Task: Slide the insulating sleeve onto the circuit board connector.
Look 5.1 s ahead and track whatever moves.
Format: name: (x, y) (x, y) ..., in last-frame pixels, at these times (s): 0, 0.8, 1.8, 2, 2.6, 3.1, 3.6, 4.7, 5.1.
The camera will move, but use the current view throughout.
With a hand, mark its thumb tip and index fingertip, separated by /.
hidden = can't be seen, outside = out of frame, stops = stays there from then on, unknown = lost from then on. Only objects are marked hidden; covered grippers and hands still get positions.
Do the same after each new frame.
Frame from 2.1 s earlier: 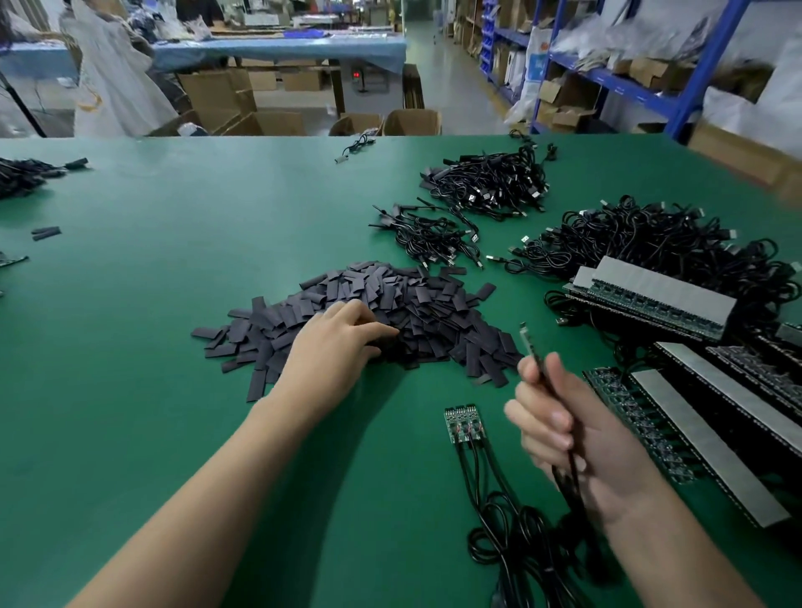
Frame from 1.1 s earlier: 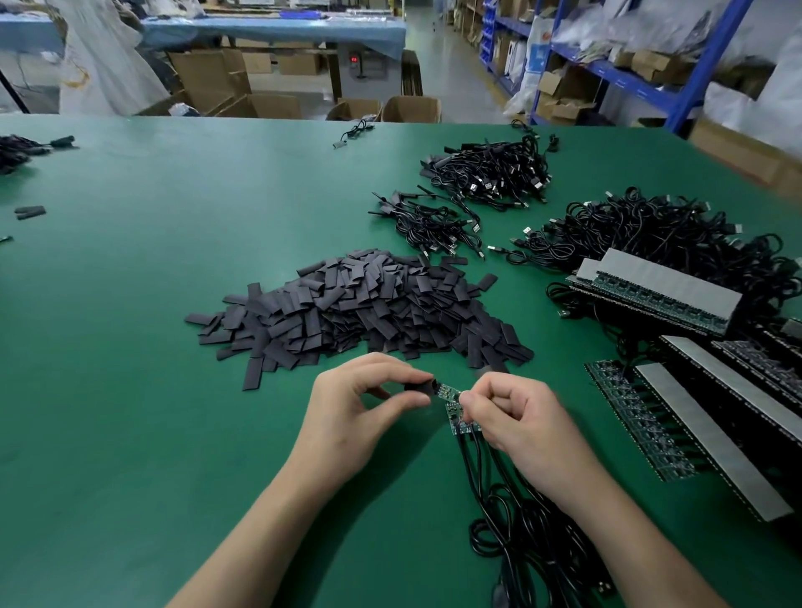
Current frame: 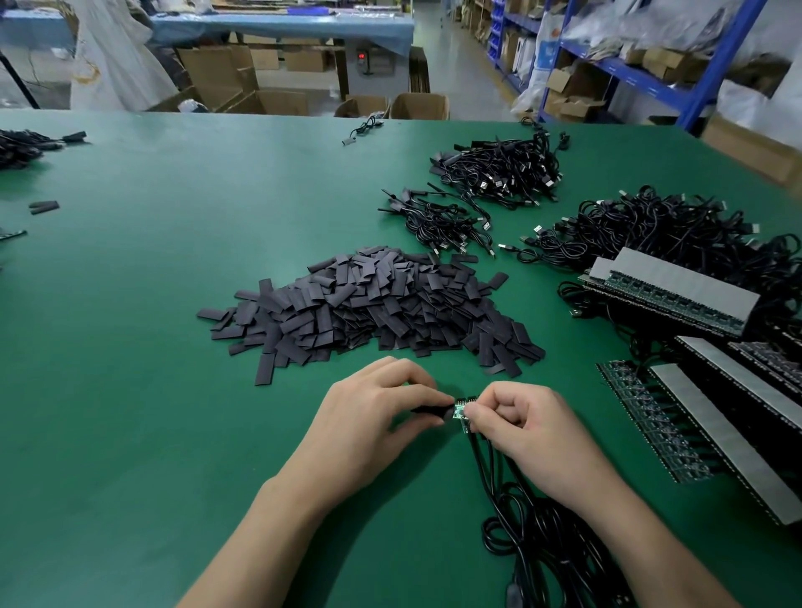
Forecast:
black USB cable with circuit board: (551, 511) (552, 508) (547, 498) (548, 498) (546, 500) (539, 499) (538, 499) (461, 168) hidden
black USB cable with circuit board: (497, 511) (497, 511) (497, 511) (497, 511) (497, 511) (497, 511) (497, 511) (494, 513) (470, 481)
black USB cable with circuit board: (515, 511) (515, 511) (515, 511) (515, 511) (515, 511) (515, 511) (515, 511) (514, 516) (488, 486)
black USB cable with circuit board: (535, 523) (535, 523) (535, 523) (535, 523) (535, 523) (535, 523) (535, 523) (541, 523) (518, 491)
flat black insulating sleeve: (434, 410) (439, 409) (450, 382) (451, 380) (458, 384) (458, 383) (454, 382) hidden hidden
left hand: (442, 417)/(448, 400) (449, 414)/(454, 395) (427, 382)/(429, 360) (429, 383)/(434, 359) (435, 384)/(440, 362) (441, 382)/(448, 363) (445, 382)/(442, 369) (455, 415)/(451, 395) (437, 389)/(432, 378)
right hand: (463, 407)/(481, 434) (467, 417)/(463, 436) (473, 399)/(455, 412) (469, 401)/(453, 411) (468, 404)/(453, 417) (459, 410)/(460, 426) (461, 411)/(455, 415) (446, 160)/(458, 162) (453, 341)/(444, 360)

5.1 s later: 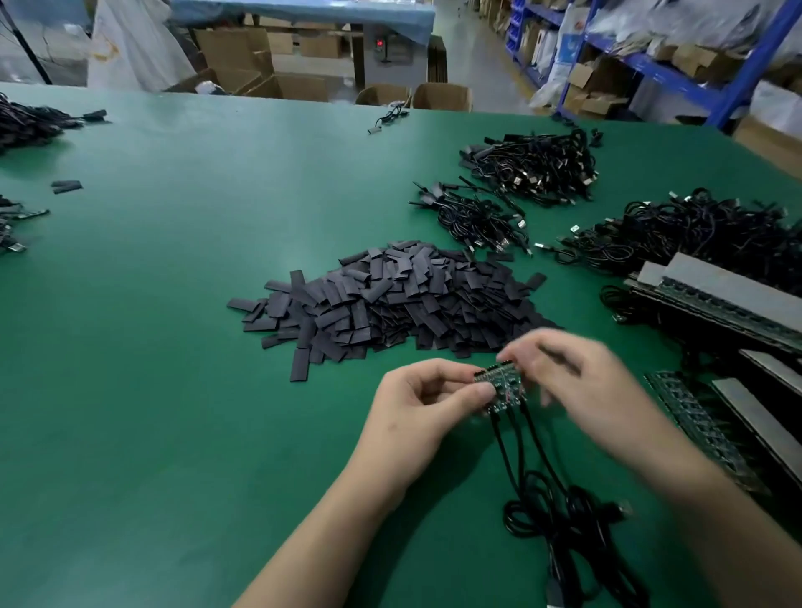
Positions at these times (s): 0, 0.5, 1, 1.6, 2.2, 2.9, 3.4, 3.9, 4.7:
black USB cable with circuit board: (524, 495) (537, 528) (544, 524) (683, 502) (648, 497) (647, 526) (620, 542) (603, 526) (588, 519)
black USB cable with circuit board: (544, 501) (553, 527) (548, 520) (557, 534) stops
black USB cable with circuit board: (574, 508) (582, 534) (580, 527) (604, 543) stops
flat black insulating sleeve: hidden hidden hidden hidden (445, 333) (484, 405) (478, 421) (481, 421) (486, 422)
left hand: (490, 396)/(484, 384) (499, 410)/(501, 409) (499, 409)/(506, 401) (442, 336)/(456, 312) (451, 340)/(452, 322) (488, 421)/(485, 404) (491, 433)/(488, 414) (499, 436)/(491, 416) (501, 433)/(494, 415)
right hand: (516, 348)/(499, 366) (501, 407)/(503, 416) (506, 398)/(506, 409) (635, 378)/(605, 408) (560, 384)/(548, 417) (533, 410)/(558, 447) (517, 428)/(546, 460) (522, 429)/(543, 462) (518, 435)/(514, 450)

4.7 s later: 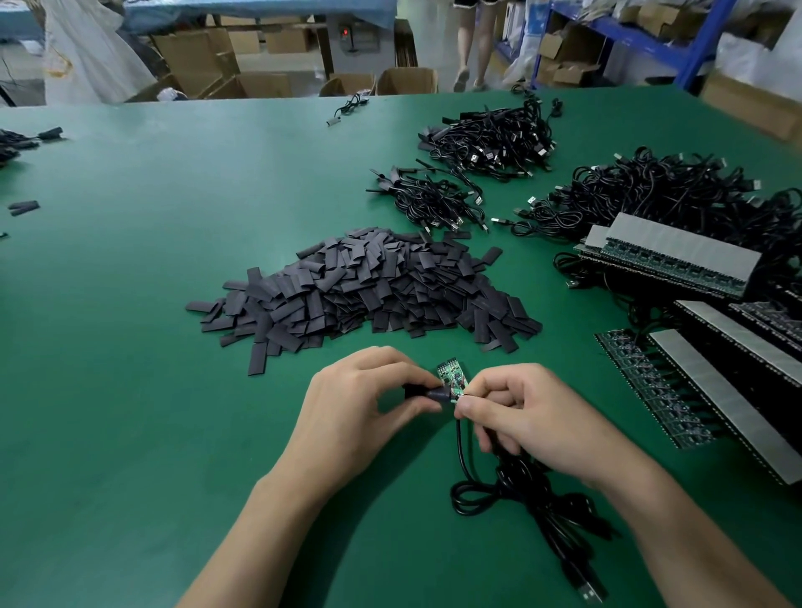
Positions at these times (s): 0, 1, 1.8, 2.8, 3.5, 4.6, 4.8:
black USB cable with circuit board: (524, 474) (533, 468) (520, 462) (499, 450) hidden hidden hidden
black USB cable with circuit board: (499, 490) (499, 490) (499, 490) (499, 490) (502, 501) (483, 493) (488, 499)
black USB cable with circuit board: (533, 496) (533, 496) (533, 496) (533, 496) (529, 492) (514, 490) (521, 496)
flat black insulating sleeve: (429, 394) (440, 369) (440, 364) (425, 352) hidden hidden hidden
left hand: (442, 402)/(438, 386) (433, 378)/(423, 345) (417, 360)/(422, 342) (412, 354)/(407, 339) (470, 406)/(444, 362) (424, 372)/(431, 369) (429, 375)/(440, 371)
right hand: (457, 402)/(458, 417) (454, 390)/(464, 405) (453, 384)/(444, 393) (457, 412)/(451, 404) (490, 237)/(492, 249) (431, 371)/(435, 391) (435, 378)/(438, 396)

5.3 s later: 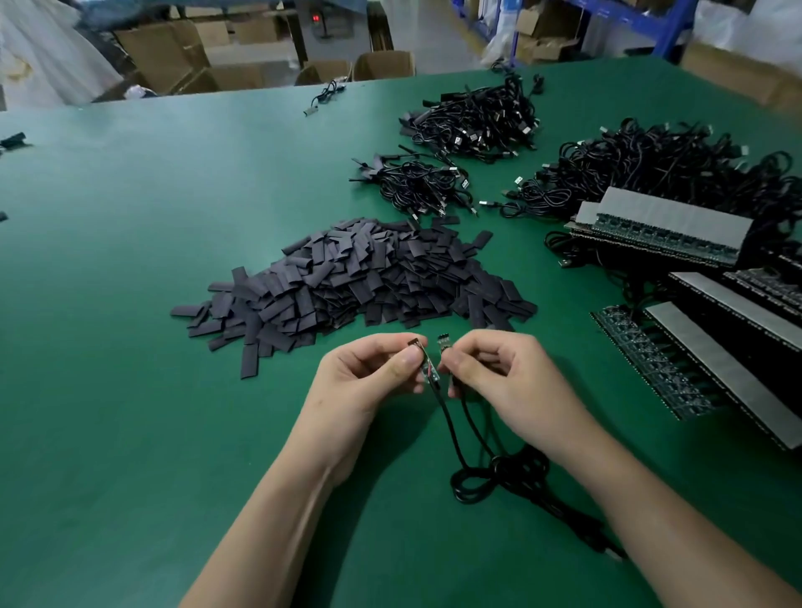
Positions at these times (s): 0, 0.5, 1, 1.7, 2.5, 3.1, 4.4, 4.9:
black USB cable with circuit board: (489, 474) (492, 452) (623, 401) (533, 429) (529, 430) (514, 421) (530, 405) (532, 405)
black USB cable with circuit board: (526, 470) (506, 449) stops
flat black insulating sleeve: hidden hidden hidden (346, 280) (343, 281) (448, 371) (416, 359) (428, 371)
left hand: (423, 357)/(428, 347) (401, 328)/(408, 315) (367, 267)/(352, 249) (356, 281)/(355, 268) (362, 279)/(363, 274) (463, 385)/(456, 349) (425, 366)/(428, 341) (435, 383)/(433, 353)
right hand: (442, 350)/(442, 375) (430, 372)/(437, 405) (549, 246)/(559, 292) (464, 329)/(475, 363) (469, 334)/(471, 368) (463, 352)/(482, 382) (480, 357)/(513, 398) (475, 356)/(509, 399)

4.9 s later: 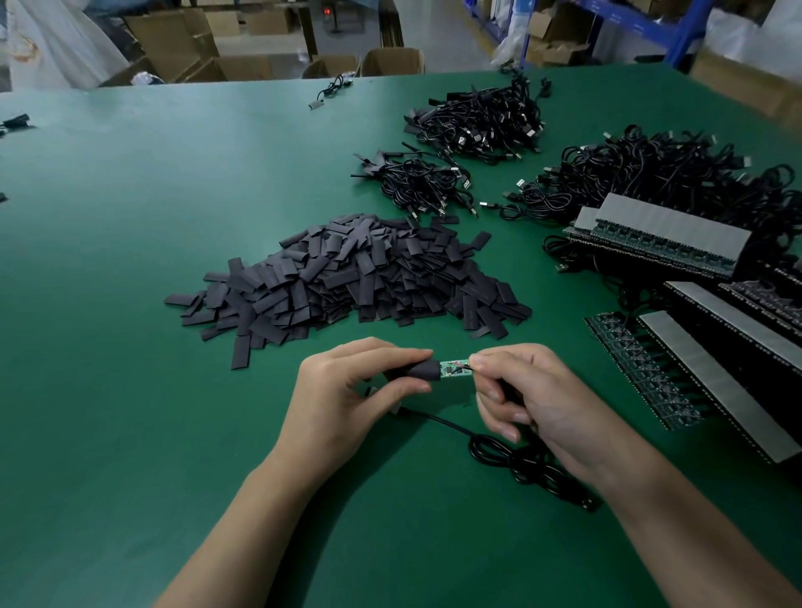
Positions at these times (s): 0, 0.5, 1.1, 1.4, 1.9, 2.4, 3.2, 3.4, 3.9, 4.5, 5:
black USB cable with circuit board: (519, 407) (507, 425) (504, 392) (501, 394) (503, 391) (503, 392) (493, 426) (496, 424) (492, 418) (487, 419) (445, 413)
flat black insulating sleeve: (417, 370) (422, 372) (421, 377) (422, 379) (422, 376) (424, 377) (416, 353) (418, 345) (427, 338) (430, 336) (382, 322)
left hand: (424, 381)/(424, 352) (429, 381)/(429, 354) (429, 381)/(428, 359) (432, 385)/(431, 365) (432, 380)/(433, 362) (435, 380)/(431, 363) (401, 349)/(391, 325) (395, 340)/(394, 329) (402, 342)/(404, 321) (403, 337)/(408, 310) (364, 321)/(364, 309)
right hand: (465, 356)/(497, 401) (454, 366)/(457, 403) (451, 368)/(451, 399) (457, 366)/(463, 394) (452, 372)/(456, 389) (450, 376)/(456, 394) (453, 366)/(443, 388) (457, 359)/(439, 383) (456, 351)/(442, 387) (452, 356)/(439, 390) (438, 406)/(442, 409)

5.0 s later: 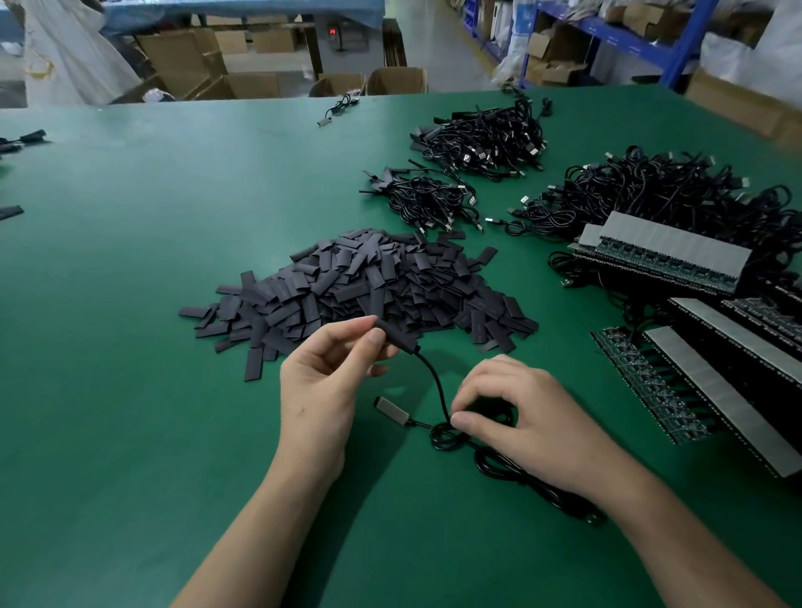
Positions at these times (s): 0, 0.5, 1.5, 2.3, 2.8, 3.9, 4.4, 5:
black USB cable with circuit board: (457, 426) (478, 382) hidden hidden hidden hidden hidden hidden
black USB cable with circuit board: (497, 463) (497, 463) (498, 444) (525, 485) (528, 481) (540, 476) (547, 482) (550, 487)
flat black insulating sleeve: (396, 336) (471, 322) hidden hidden hidden hidden hidden hidden
flat black insulating sleeve: hidden hidden hidden hidden (368, 313) (408, 359) (410, 372) (408, 388)
left hand: (378, 335)/(378, 324) (409, 377)/(405, 354) (409, 364)/(409, 359) (389, 298)/(365, 285) (383, 314)/(390, 311) (419, 372)/(418, 350) (424, 384)/(425, 363) (420, 401)/(425, 377)
right hand: (449, 419)/(453, 422) (472, 373)/(476, 385) (424, 348)/(407, 379) (449, 361)/(447, 378) (458, 353)/(456, 370) (463, 355)/(470, 392) (450, 374)/(476, 405) (445, 385)/(468, 417)

